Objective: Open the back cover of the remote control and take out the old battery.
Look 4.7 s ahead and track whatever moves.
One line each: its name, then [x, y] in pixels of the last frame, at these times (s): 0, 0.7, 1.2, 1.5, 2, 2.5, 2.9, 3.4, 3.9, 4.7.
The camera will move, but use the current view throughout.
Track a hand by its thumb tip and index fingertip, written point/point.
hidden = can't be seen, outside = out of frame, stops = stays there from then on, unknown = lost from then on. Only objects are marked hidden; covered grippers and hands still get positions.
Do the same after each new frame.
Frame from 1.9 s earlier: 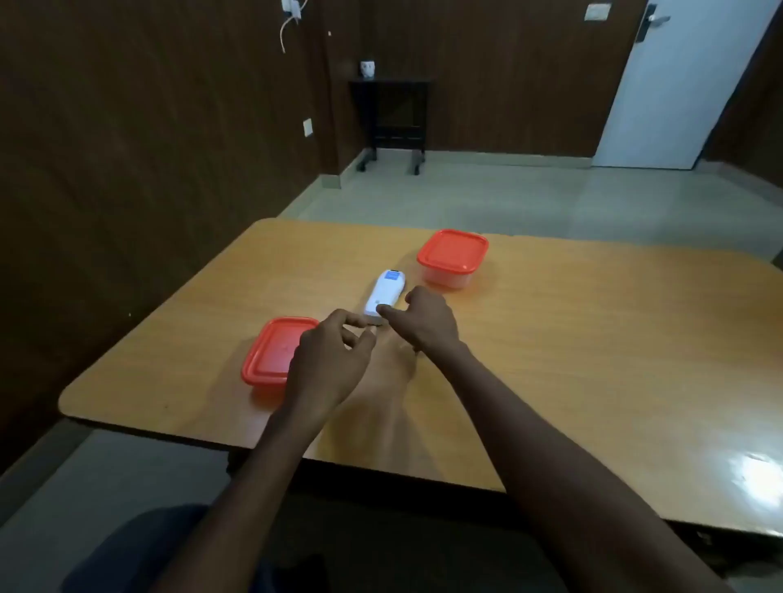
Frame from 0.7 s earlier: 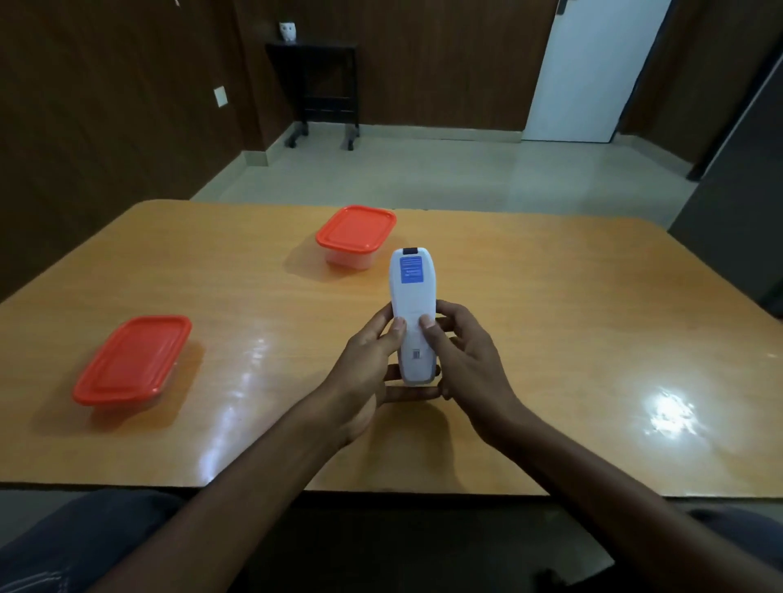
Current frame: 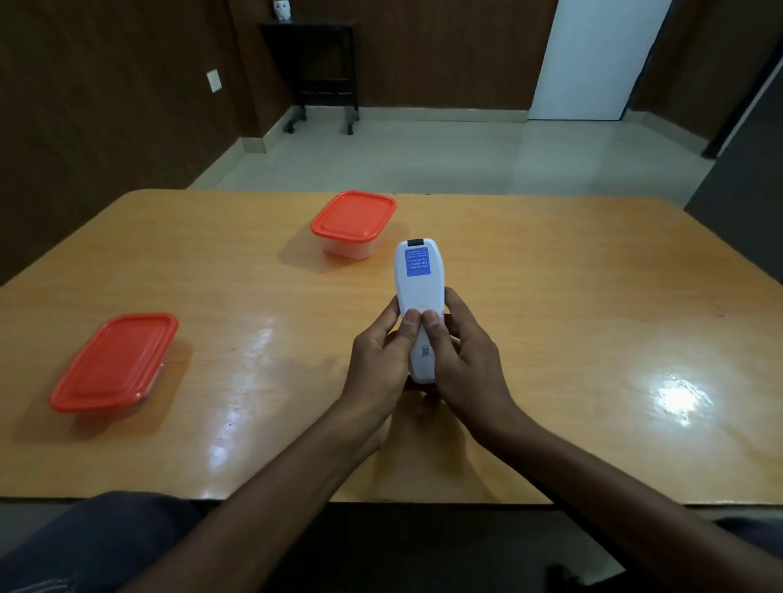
white remote control: [421, 308] [411, 289] [402, 289] [372, 285] [392, 314] [401, 308] [413, 312] [405, 307] [398, 305] [407, 308]
white battery cover: [423, 350] [427, 324] [427, 322] [430, 330] [478, 317] [486, 311] stops
dark green battery: hidden hidden hidden [396, 304] [406, 329] [413, 335] [425, 340] [436, 311] hidden hidden
dark green battery: hidden hidden hidden [389, 308] [400, 330] [407, 336] [412, 335] [417, 335] [414, 331] [420, 341]
left hand: [415, 310]/[406, 287] [411, 295]/[406, 274] [407, 296]/[394, 281] [377, 285]/[366, 272] [395, 303]/[387, 294] [406, 302]/[398, 285] [417, 308]/[407, 292] [408, 299]/[395, 285] [402, 296]/[390, 283] [413, 303]/[397, 285]
right hand: [429, 314]/[430, 279] [412, 319]/[438, 272] [410, 339]/[432, 302] [410, 347]/[437, 299] [467, 317]/[492, 312] [418, 333]/[414, 322] [424, 344]/[426, 331] [432, 317]/[445, 307] [452, 325]/[453, 325] [427, 354]/[423, 322]

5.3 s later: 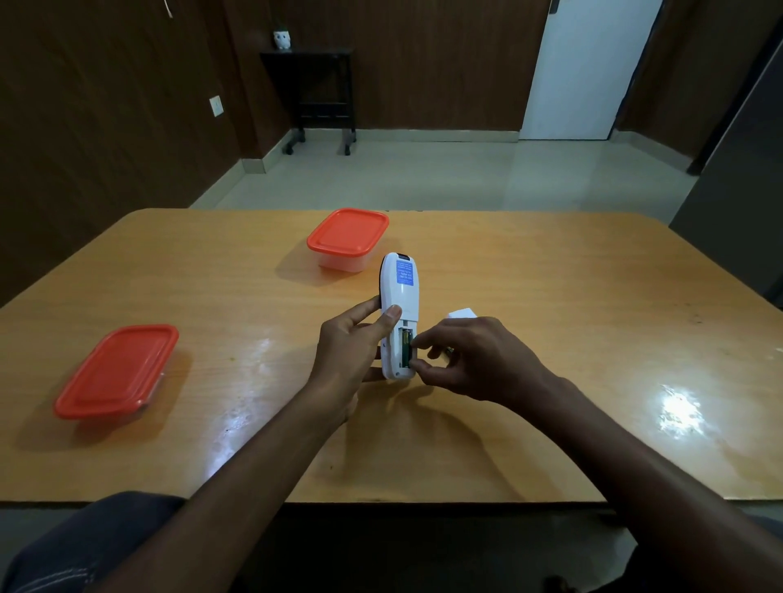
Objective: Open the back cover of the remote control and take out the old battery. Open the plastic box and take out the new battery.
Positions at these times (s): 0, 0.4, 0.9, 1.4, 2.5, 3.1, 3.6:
white remote control: [399, 315] [408, 323] [408, 320] [411, 319] [378, 347] [367, 361] [367, 361]
dark green battery: [406, 347] [410, 355] [415, 346] [424, 344] hidden [440, 355] [440, 355]
left hand: [398, 309]/[387, 292] [402, 316]/[393, 297] [405, 319]/[392, 298] [411, 319]/[396, 300] [378, 329]/[373, 328] [324, 278]/[327, 294] [328, 271]/[333, 281]
right hand: [413, 362]/[414, 342] [415, 366]/[420, 342] [411, 354]/[422, 335] [419, 354]/[432, 342] [432, 339]/[436, 343] [373, 282]/[376, 269] [370, 257]/[366, 256]

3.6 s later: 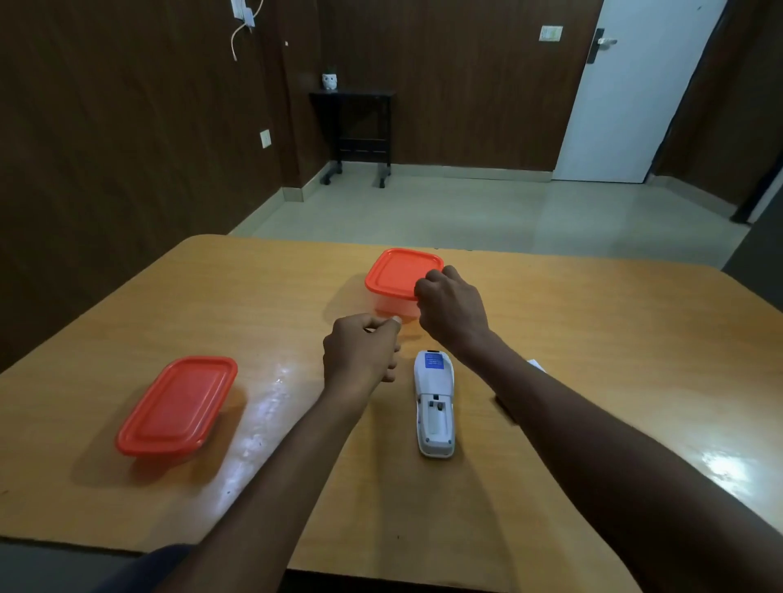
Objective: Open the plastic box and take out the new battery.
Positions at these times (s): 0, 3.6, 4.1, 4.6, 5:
larger clear plastic box: [396, 302] hidden hidden [489, 367] [483, 360]
larger red lid: [403, 273] hidden hidden [516, 304] [535, 286]

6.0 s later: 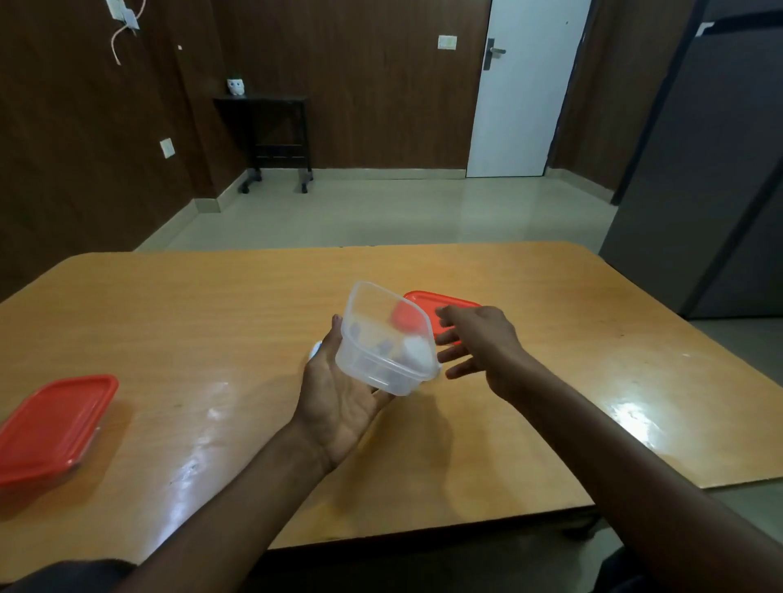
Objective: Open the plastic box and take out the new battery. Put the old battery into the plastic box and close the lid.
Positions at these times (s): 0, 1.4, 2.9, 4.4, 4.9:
dark green battery: hidden [399, 375] [500, 371] [514, 382] hidden
dark green battery: hidden [395, 380] [472, 392] [508, 387] hidden
larger clear plastic box: [387, 339] [506, 391] [506, 391] [504, 385] [490, 400]
larger red lid: [437, 312] [437, 312] [437, 312] [451, 296] [489, 353]
left hand: [345, 318]/[383, 322] [396, 391]/[398, 381] [475, 388]/[478, 378] [471, 403]/[458, 391] [468, 399]/[460, 392]
right hand: [442, 316]/[442, 326] [398, 362]/[391, 355] [499, 366]/[512, 369] [476, 285]/[479, 272] [480, 395]/[476, 363]

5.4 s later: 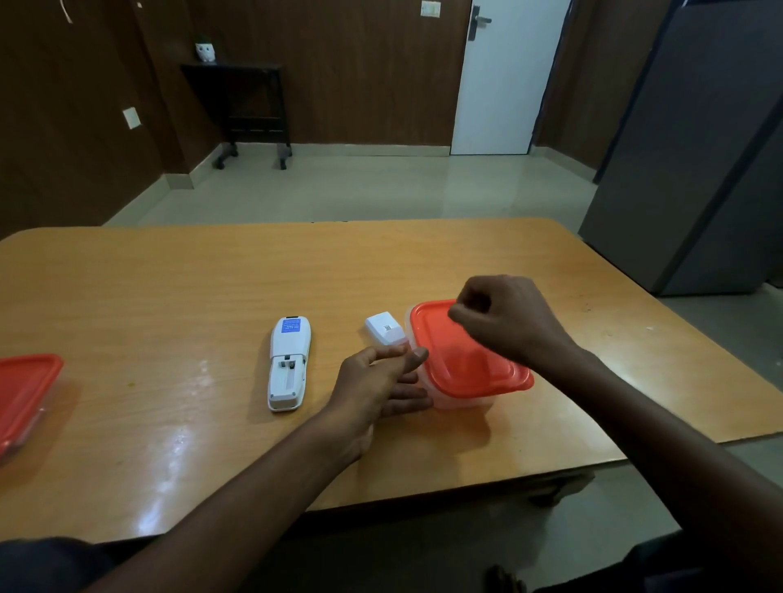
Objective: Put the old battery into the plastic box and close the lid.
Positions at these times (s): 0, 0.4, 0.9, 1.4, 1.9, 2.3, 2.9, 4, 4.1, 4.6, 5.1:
larger clear plastic box: [462, 385] [461, 385] [460, 388] [465, 400] [466, 413] [468, 396] [418, 310] [433, 312] [465, 296] [494, 315] [523, 258]
larger red lid: [467, 350] [460, 346] [459, 350] [472, 381] [474, 395] [472, 373] [415, 294] [433, 290] [466, 281] [497, 290] [535, 243]
left hand: [429, 350]/[413, 352] [432, 367]/[410, 344] [427, 375]/[416, 359] [426, 379]/[429, 358] [433, 381]/[433, 363] [431, 375]/[427, 358] [407, 339]/[390, 322] [383, 311]/[367, 307] [397, 326]/[378, 311] [437, 388]/[431, 357] [470, 319]/[459, 298]
right hand: [451, 307]/[455, 310] [468, 311]/[480, 298] [471, 292]/[482, 308] [442, 298]/[466, 324] [418, 320]/[445, 335] [429, 297]/[448, 306] [461, 255]/[448, 290] [470, 280]/[465, 267] [501, 280]/[498, 267] [498, 294]/[531, 286] [530, 268]/[537, 270]

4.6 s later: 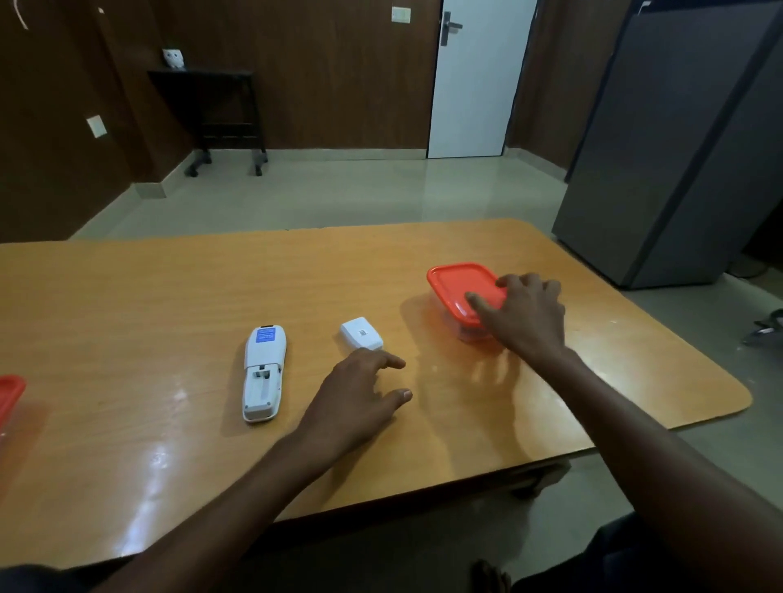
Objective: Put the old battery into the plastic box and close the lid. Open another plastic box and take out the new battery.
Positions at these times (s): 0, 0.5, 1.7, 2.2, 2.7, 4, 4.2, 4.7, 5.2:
larger clear plastic box: [467, 315] [494, 260] [517, 232] stops
larger red lid: [469, 291] [504, 246] [518, 219] stops
smaller clear plastic box: outside outside outside outside [117, 386] [299, 349] [310, 361] [341, 369] [369, 378]
smaller red lid: [9, 395] [9, 395] [9, 395] outside [17, 379] [392, 349] [409, 355] [395, 340] [395, 340]
pair of red batteries: hidden hidden hidden hidden hidden [313, 377] [324, 387] [356, 395] [382, 404]
left hand: [412, 390]/[406, 360] [444, 321]/[433, 301] [298, 321]/[297, 317] outside [63, 364]/[72, 349] [262, 323]/[314, 328] [279, 338]/[327, 342] [316, 350]/[347, 348] [354, 370]/[361, 356]
right hand: [469, 295]/[501, 286] [501, 268]/[507, 271] [317, 296]/[331, 295] [10, 417]/[44, 386] [124, 375]/[147, 328] [435, 310]/[430, 308] [458, 335]/[450, 324] [360, 366]/[360, 357] [388, 408]/[375, 380]

